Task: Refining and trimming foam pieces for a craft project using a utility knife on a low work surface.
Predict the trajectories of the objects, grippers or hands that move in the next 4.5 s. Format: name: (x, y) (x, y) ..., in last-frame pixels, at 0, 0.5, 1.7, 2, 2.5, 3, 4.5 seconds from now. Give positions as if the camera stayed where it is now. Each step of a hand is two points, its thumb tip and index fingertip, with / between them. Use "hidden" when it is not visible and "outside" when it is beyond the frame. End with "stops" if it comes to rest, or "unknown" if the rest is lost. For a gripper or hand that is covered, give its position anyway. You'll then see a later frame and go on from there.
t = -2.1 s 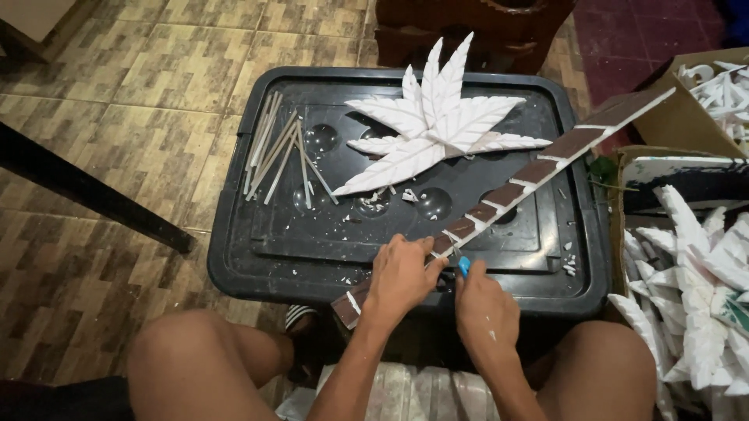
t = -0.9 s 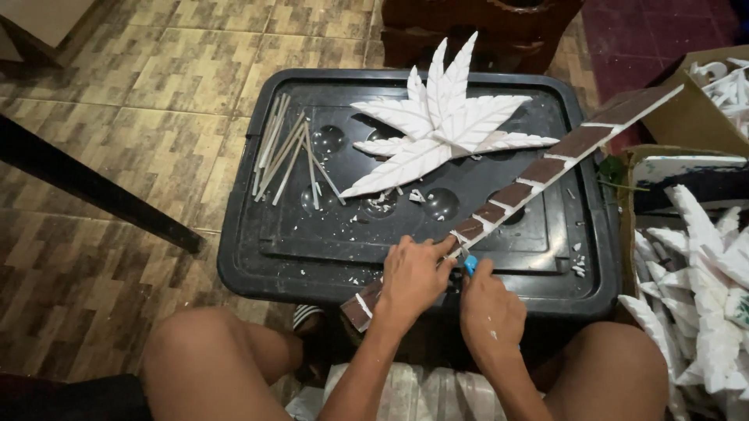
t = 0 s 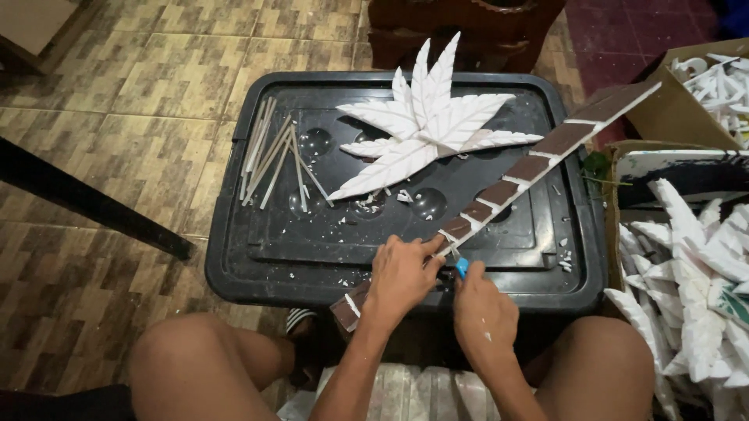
blue utility knife: (462, 268) (463, 265) (475, 270) (490, 284) (473, 249) (473, 255) (470, 262)
right hand: (460, 282)/(476, 285) (458, 277)/(477, 282) (459, 268)/(467, 302) (483, 283)/(482, 308) (455, 258)/(457, 233) (454, 265)/(453, 243) (461, 265)/(468, 280)

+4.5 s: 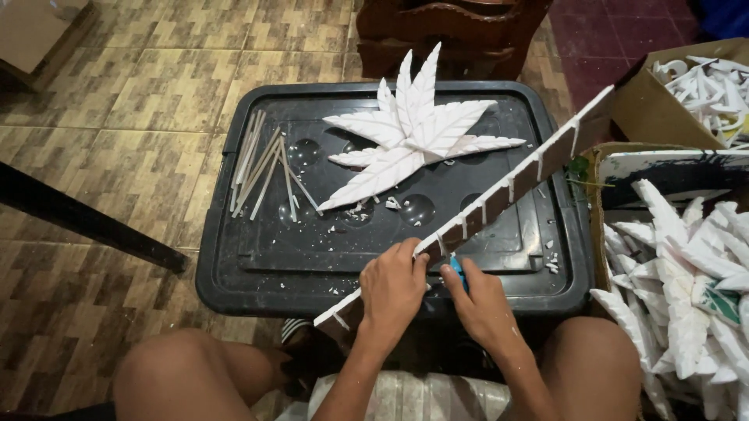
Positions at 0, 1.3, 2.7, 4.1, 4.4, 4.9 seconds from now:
long brown foam strip with white grooves: (474, 214) (478, 220) (475, 222) (487, 223) stops
blue utility knife: (456, 269) (446, 310) (457, 300) (471, 294) stops
left hand: (421, 258)/(414, 246) (416, 254)/(420, 241) (419, 257)/(419, 245) (433, 264)/(436, 254) stops
right hand: (447, 272)/(455, 286) (437, 261)/(429, 288) (441, 257)/(440, 287) (452, 259)/(456, 287) stops

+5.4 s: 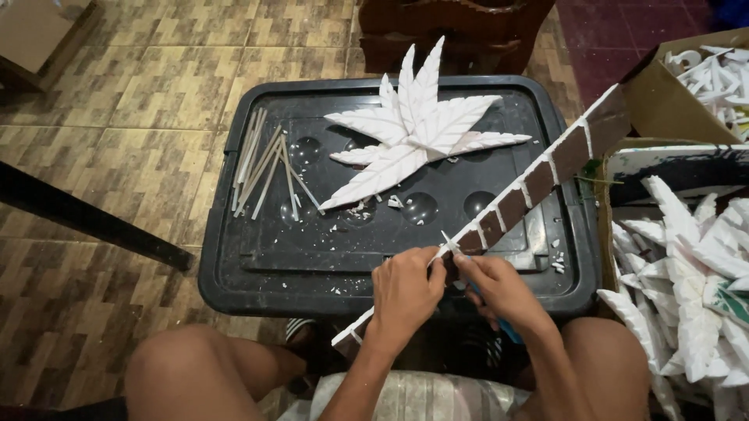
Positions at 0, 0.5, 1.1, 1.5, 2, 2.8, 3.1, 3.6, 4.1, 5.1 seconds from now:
long brown foam strip with white grooves: (494, 222) (486, 218) (473, 214) (478, 200) (486, 192) stops
blue utility knife: (479, 292) (499, 275) (490, 288) (463, 275) (452, 272) (447, 268) (447, 267) (447, 261) stops
left hand: (439, 263)/(439, 255) (425, 257)/(428, 247) (420, 281)/(401, 243) (427, 260)/(417, 237) (427, 258)/(422, 239) stops
right hand: (463, 258)/(463, 286) (478, 250)/(485, 263) (474, 267)/(473, 275) (457, 284)/(466, 271) (449, 278)/(457, 271) (450, 283)/(458, 273) (450, 281)/(460, 273) (450, 278)/(460, 268) (446, 272)/(459, 267) (448, 271)/(462, 262)

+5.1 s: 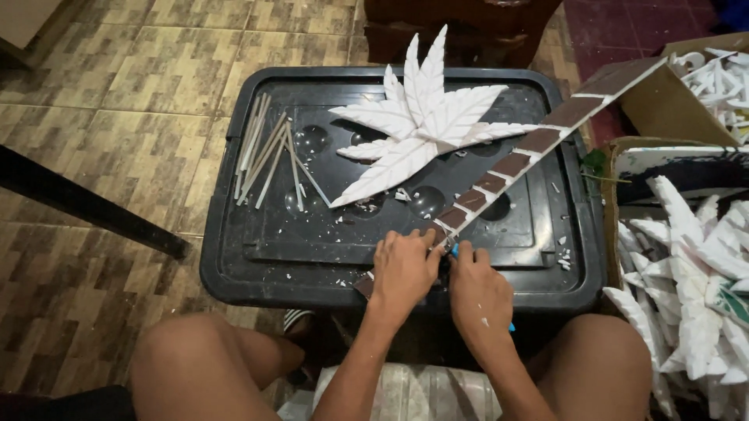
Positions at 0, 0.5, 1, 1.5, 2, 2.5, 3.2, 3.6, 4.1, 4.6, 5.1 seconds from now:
long brown foam strip with white grooves: (495, 181) (497, 179) (496, 179) (497, 179) (498, 179) (497, 187) (510, 197) stops
blue utility knife: (456, 251) (454, 249) (458, 255) (456, 250) (460, 255) (496, 258) (459, 254) (459, 255) (456, 251) stops
left hand: (437, 250)/(431, 235) (437, 250)/(432, 235) (437, 251)/(432, 236) (437, 251)/(431, 234) (437, 249)/(431, 235) (442, 261)/(431, 231) (436, 248)/(432, 237) (438, 249)/(434, 243) (439, 250)/(435, 245) (440, 249)/(434, 249) (447, 250)/(442, 249)
right hand: (455, 264)/(469, 256) (448, 260)/(465, 249) (456, 266)/(469, 257) (452, 262)/(469, 244) (457, 265)/(473, 246) (484, 249)/(493, 245) (454, 265)/(465, 265) (456, 267)/(465, 266) (458, 273)/(469, 267) (461, 271)/(470, 264) (460, 264)/(471, 259)

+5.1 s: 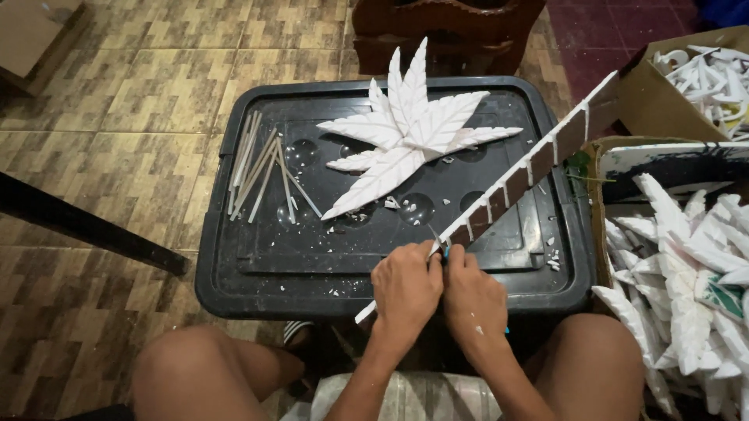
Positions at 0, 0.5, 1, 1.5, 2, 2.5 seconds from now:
long brown foam strip with white grooves: (497, 205) (501, 206) (485, 200) (485, 211) (515, 179) (489, 186)
blue utility knife: (446, 254) (451, 257) (458, 263) (487, 260) (495, 273) (490, 277)
left hand: (434, 257)/(430, 257) (437, 260)/(431, 258) (431, 256)/(422, 247) (426, 261)/(433, 239) (431, 262)/(436, 264) (416, 290)/(400, 229)
right hand: (449, 271)/(460, 265) (454, 272)/(466, 271) (465, 278)/(473, 275) (458, 252)/(482, 250) (481, 239)/(488, 246) (488, 246)/(488, 238)

